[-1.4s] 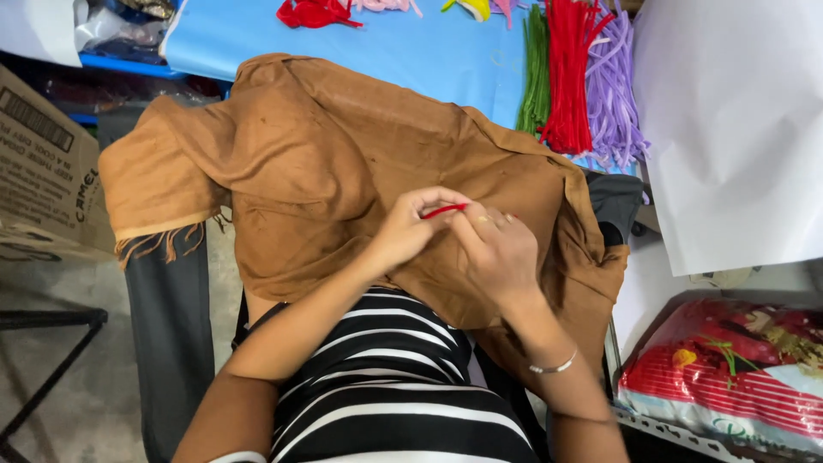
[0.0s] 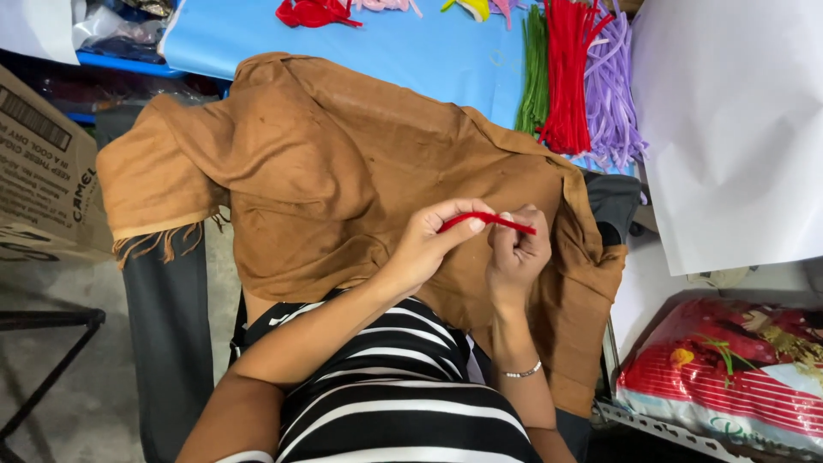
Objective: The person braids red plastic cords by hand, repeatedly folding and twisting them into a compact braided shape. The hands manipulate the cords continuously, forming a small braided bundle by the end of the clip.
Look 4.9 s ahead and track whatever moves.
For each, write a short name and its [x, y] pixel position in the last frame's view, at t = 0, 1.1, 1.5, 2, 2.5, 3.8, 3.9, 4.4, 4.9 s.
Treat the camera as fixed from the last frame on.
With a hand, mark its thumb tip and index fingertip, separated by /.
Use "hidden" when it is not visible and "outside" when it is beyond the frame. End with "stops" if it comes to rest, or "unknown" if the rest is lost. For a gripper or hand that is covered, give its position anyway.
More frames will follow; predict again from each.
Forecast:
red braided cord petal: [478, 219] [443, 215] [476, 191] [485, 204] [468, 235] [479, 221] [476, 216] [467, 207] [461, 217]
left hand: [483, 220]/[491, 207] [455, 219]/[458, 205] [472, 189]/[477, 176] [482, 206]/[489, 197] [463, 231]/[469, 194] [467, 234]/[468, 220] [466, 231]/[464, 214] [462, 214]/[469, 181] [458, 220]/[471, 192]
right hand: [508, 212]/[502, 227] [462, 209]/[462, 202] [478, 192]/[483, 191] [496, 207]/[500, 201] [466, 233]/[469, 233] [464, 243]/[471, 235] [466, 240]/[473, 233] [457, 232]/[469, 220] [454, 236]/[477, 213]

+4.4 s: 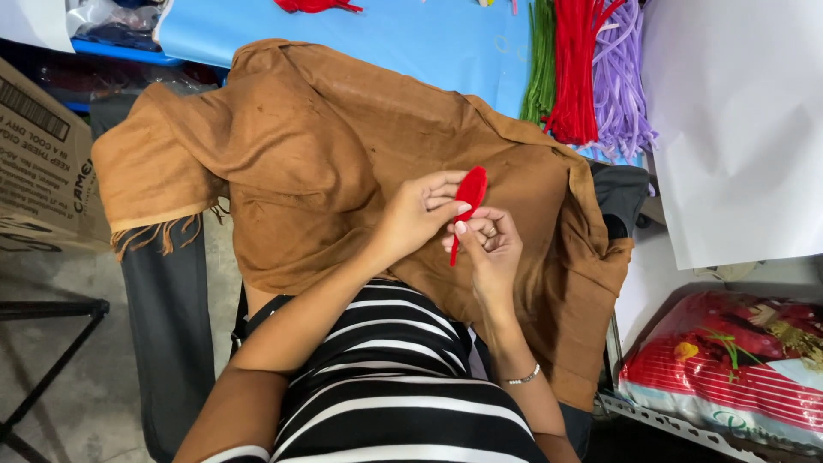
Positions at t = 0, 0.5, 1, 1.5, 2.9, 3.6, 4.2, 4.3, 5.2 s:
red braided cord petal: [469, 198] [463, 208] [467, 202] [477, 231] [464, 239] [458, 229] [470, 219] [471, 217] [460, 233]
left hand: [464, 205]/[472, 171] [461, 211]/[474, 183] [467, 208]/[473, 175] [475, 241]/[485, 221] [468, 227]/[477, 241] [453, 220]/[466, 224] [465, 232]/[471, 199] [469, 233]/[474, 216] [463, 248]/[469, 244]
right hand: [459, 224]/[471, 212] [456, 228]/[480, 204] [464, 234]/[456, 231] [487, 222]/[493, 209] [475, 221]/[481, 212] [465, 216]/[470, 208] [478, 210]/[490, 197] [481, 208]/[494, 192] [460, 223]/[462, 208]

